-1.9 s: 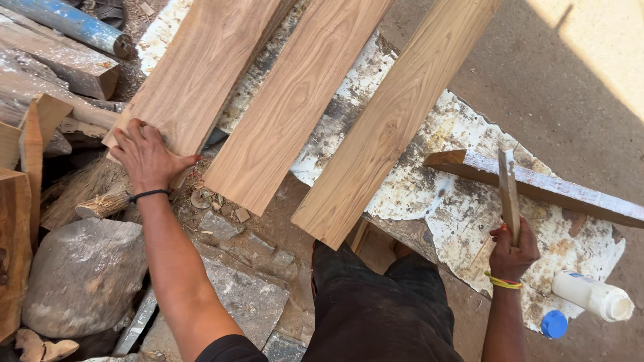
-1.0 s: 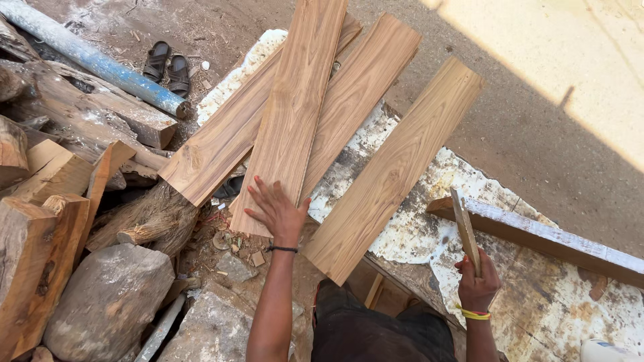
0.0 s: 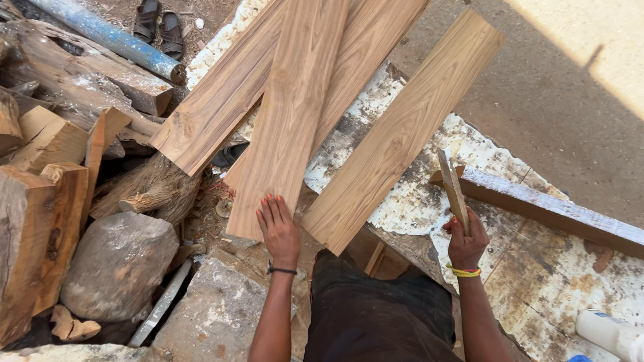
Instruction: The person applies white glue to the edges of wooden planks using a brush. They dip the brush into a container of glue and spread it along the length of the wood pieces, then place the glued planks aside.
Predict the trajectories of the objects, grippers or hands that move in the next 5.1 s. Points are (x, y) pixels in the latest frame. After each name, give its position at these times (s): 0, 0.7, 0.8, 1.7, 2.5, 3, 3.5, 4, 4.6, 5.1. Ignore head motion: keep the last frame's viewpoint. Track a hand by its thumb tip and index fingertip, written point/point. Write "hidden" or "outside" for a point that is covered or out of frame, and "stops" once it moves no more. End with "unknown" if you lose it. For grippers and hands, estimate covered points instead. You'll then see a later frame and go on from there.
wooden plank with patterned edge: (290, 111) (327, 139) (321, 136) (238, 151) (240, 157) (232, 117) (262, 117) (333, 198) (392, 202) (419, 210)
wooden glue spreader stick: (454, 193) (423, 174) (424, 175) (421, 209) (472, 233) (481, 241) (523, 259) outside outside (618, 317)
left hand: (285, 220)/(276, 196) (261, 264)/(240, 241) (248, 257)/(227, 235) (280, 164)/(257, 130) (258, 164)/(253, 138) (258, 112)/(227, 97) (251, 134)/(221, 117) (348, 215)/(332, 196) (413, 221)/(409, 200) (434, 222)/(428, 209)
right hand: (455, 217)/(459, 206) (411, 211)/(417, 201) (410, 212)/(419, 205) (403, 233)/(419, 231) (447, 253)/(460, 257) (453, 256)/(464, 262) (489, 270)/(498, 279) (589, 350)/(600, 357) outside (621, 343)/(633, 342)

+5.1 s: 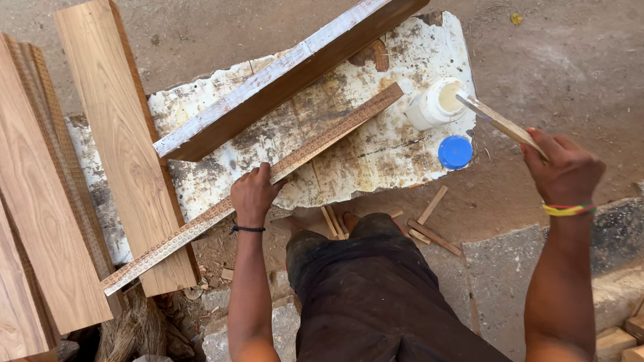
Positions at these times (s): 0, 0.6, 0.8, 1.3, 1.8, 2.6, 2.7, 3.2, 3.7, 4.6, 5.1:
wooden plank with patterned edge: (257, 186) (260, 187) (257, 189) (264, 185) (277, 175) (315, 157) (314, 158) (307, 171) (289, 189) (294, 193) (293, 194)
wooden glue spreader stick: (501, 124) (453, 103) (452, 104) (466, 110) (482, 139) (460, 164) (469, 149) (446, 145) (420, 134) (396, 132) (394, 129)
white glue bottle: (437, 105) (437, 105) (434, 110) (438, 116) (438, 122) stops
left hand: (284, 181)/(264, 178) (292, 182)/(271, 176) (291, 184)/(270, 179) (296, 179)/(275, 173) (312, 169)/(288, 165) (338, 155)/(315, 149) (338, 157)/(315, 151) (332, 164)/(309, 157) (310, 187)/(289, 184) (320, 185)/(300, 183) (319, 185)/(300, 184)
right hand: (522, 147)/(530, 137) (469, 100)/(468, 105) (463, 105)/(460, 104) (477, 115)/(482, 104) (497, 150)/(507, 141) (477, 174)/(473, 169) (475, 169)/(472, 164) (447, 174)/(452, 165) (431, 160)/(429, 141) (409, 158)/(409, 140) (406, 157)/(408, 141)

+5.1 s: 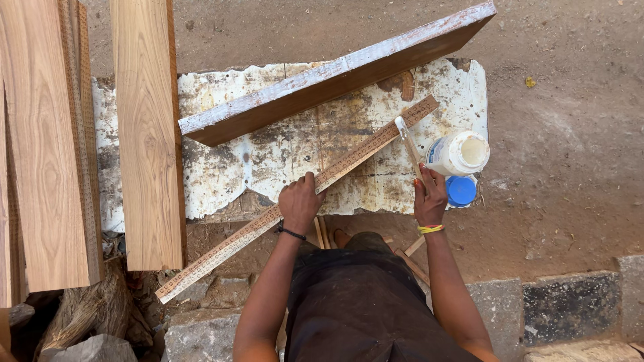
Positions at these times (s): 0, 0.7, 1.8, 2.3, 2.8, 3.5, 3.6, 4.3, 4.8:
wooden glue spreader stick: (412, 151) (404, 162) (403, 181) (447, 158) (421, 151) (438, 149) (435, 149) (427, 146) (400, 173)
right hand: (418, 180)/(423, 165) (411, 195)/(412, 175) (422, 197)/(413, 201) (447, 186)/(453, 179) (435, 180)/(437, 161) (440, 180)/(440, 162) (440, 178)/(442, 160) (439, 171)/(441, 159) (409, 199)/(414, 180)

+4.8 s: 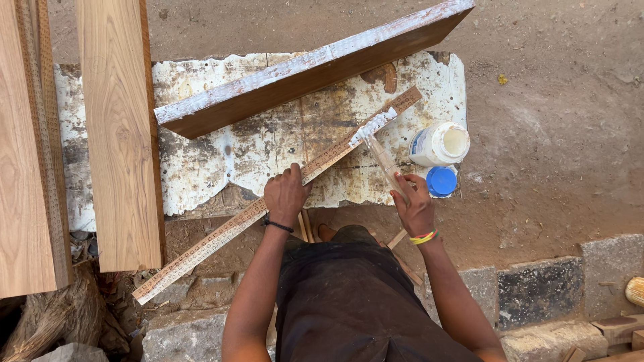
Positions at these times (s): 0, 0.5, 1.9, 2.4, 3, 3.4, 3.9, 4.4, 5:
wooden glue spreader stick: (385, 165) (409, 144) (397, 163) (416, 143) (413, 149) (419, 142) (422, 143) (424, 131) (424, 134)
right hand: (394, 191)/(398, 172) (413, 170)/(418, 152) (399, 194)/(405, 179) (415, 173)/(420, 158) (415, 180)/(421, 165) (424, 169)/(428, 155) (420, 169)/(427, 155) (425, 159)/(432, 144) (427, 164)/(435, 148)

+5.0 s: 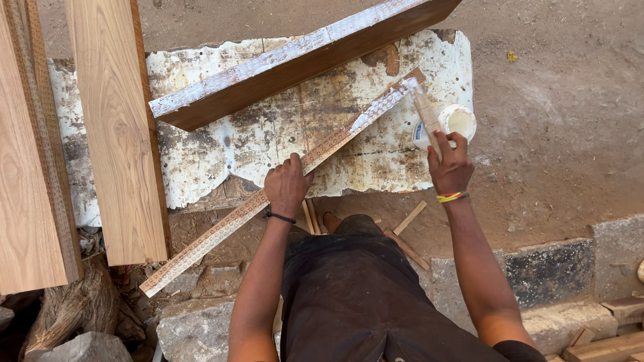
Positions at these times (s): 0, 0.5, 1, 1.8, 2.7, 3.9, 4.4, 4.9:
wooden glue spreader stick: (427, 119) (425, 134) (491, 147) (460, 125) (490, 135) (424, 117) (410, 131) (378, 161)
white glue bottle: (448, 126) (448, 126) (448, 126) (442, 133) (461, 108) stops
right hand: (430, 149)/(438, 133) (428, 162)/(435, 146) (494, 174)/(504, 159) (467, 129)/(471, 129) (505, 147)/(503, 145) (430, 152)/(436, 134) (413, 171)/(418, 150) (392, 192)/(389, 177)

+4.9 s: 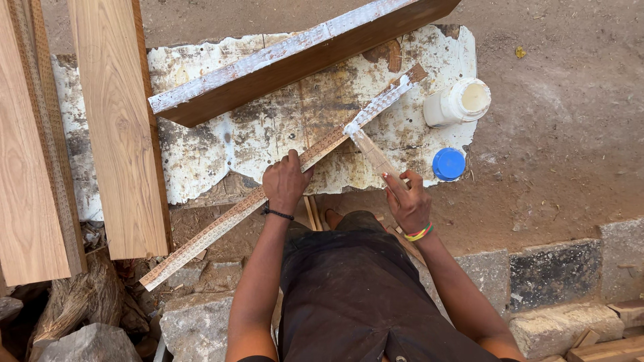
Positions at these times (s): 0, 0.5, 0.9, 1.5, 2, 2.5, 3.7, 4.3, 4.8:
wooden glue spreader stick: (375, 157) (431, 98) (435, 95) (431, 109) (458, 111) (469, 108) (403, 133) (406, 105) (427, 82)
right hand: (389, 188)/(386, 173) (437, 129)/(436, 114) (439, 134)/(445, 115) (434, 140)/(440, 121) (448, 141)/(457, 123) (459, 144)/(469, 128) (414, 163)/(417, 143) (417, 135)/(419, 118) (431, 116)/(437, 96)

